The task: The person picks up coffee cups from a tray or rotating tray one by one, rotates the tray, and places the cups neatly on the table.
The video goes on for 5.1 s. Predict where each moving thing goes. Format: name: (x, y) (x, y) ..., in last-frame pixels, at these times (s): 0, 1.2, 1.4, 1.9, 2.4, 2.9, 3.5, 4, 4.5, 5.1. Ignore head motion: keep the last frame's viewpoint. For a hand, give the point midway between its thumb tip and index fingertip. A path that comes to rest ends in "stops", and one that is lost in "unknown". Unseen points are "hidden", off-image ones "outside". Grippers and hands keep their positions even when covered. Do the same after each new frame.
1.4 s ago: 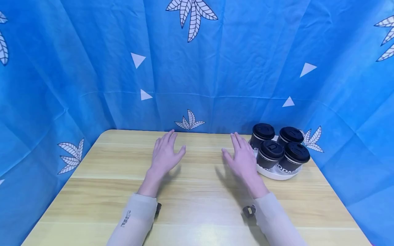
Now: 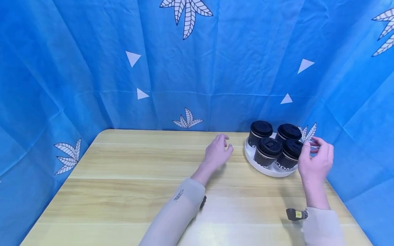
white round tray: (273, 159) (274, 158) (272, 157) (257, 154) (233, 152) (213, 154) (204, 155) stops
black lidded coffee cup: (291, 153) (292, 153) (290, 154) (274, 151) (249, 147) (229, 148) (219, 149) stops
black lidded coffee cup: (288, 135) (287, 135) (285, 135) (270, 133) (245, 129) (223, 128) (213, 129) stops
black lidded coffee cup: (267, 152) (267, 153) (266, 153) (250, 150) (226, 149) (206, 152) (196, 154) stops
black lidded coffee cup: (259, 133) (259, 133) (257, 133) (243, 131) (220, 129) (198, 132) (188, 134) stops
left hand: (228, 141) (245, 152) (243, 151) (229, 147) (207, 146) (188, 151) (177, 153) stops
right hand: (311, 140) (300, 162) (298, 162) (282, 159) (257, 153) (236, 152) (228, 150) (237, 136) (227, 138) (221, 144)

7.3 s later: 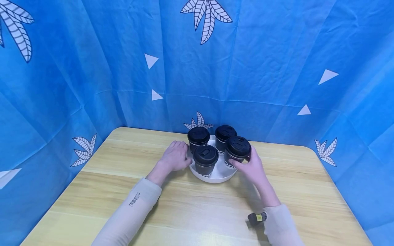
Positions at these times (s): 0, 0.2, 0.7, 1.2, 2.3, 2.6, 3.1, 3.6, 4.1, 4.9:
black lidded coffee cup: (237, 151) (240, 150) (244, 149) (252, 148) (273, 148) (278, 149) (286, 150) (293, 154) (295, 157) (296, 158)
right hand: (235, 152) (237, 151) (242, 150) (250, 149) (273, 147) (277, 148) (285, 150) (293, 154) (296, 157) (297, 158)

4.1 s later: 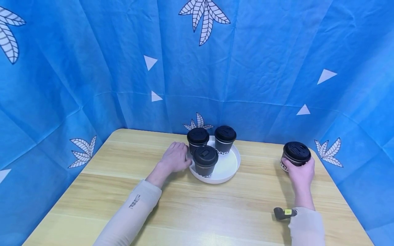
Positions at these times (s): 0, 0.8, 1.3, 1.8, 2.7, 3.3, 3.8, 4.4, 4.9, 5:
right hand: (296, 157) (297, 157) (299, 156) (303, 150) (286, 139) (265, 142) (251, 149) (239, 158) stops

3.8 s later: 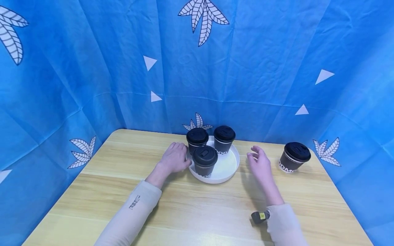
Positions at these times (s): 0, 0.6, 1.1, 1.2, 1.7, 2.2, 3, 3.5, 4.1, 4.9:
black lidded coffee cup: (223, 139) (223, 139) (225, 141) (225, 141) (226, 141) (227, 143) (229, 146) (230, 147) (230, 149) (231, 151)
black lidded coffee cup: (204, 161) (204, 161) (203, 161) (203, 160) (201, 160) (200, 158) (197, 154) (196, 153) (195, 150) (194, 149)
black lidded coffee cup: (197, 139) (197, 139) (198, 138) (198, 138) (199, 136) (200, 136) (204, 135) (206, 134) (208, 134) (210, 135)
right hand: (250, 149) (238, 158) (237, 160) stops

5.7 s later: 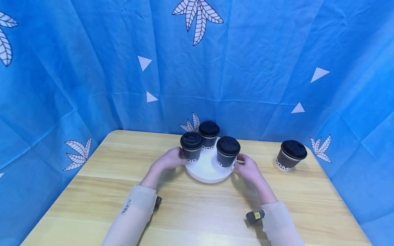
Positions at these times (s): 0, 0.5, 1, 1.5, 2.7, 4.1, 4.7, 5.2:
black lidded coffee cup: (227, 152) (227, 152) (227, 152) (227, 152) (228, 152) (234, 148) (240, 145) (246, 145)
right hand: (234, 161) (233, 161) (232, 155) (230, 152) (226, 154) (232, 149) (239, 147) (244, 146)

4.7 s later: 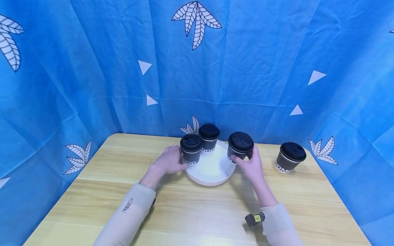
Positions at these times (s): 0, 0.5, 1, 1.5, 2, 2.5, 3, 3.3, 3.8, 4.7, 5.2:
black lidded coffee cup: (239, 148) (245, 147) (249, 148) (253, 149) (257, 150) (262, 151) (265, 152) stops
right hand: (238, 149) (243, 148) (248, 149) (253, 150) (256, 151) (260, 152) (263, 152) (264, 153) (263, 155) (272, 165) (264, 161)

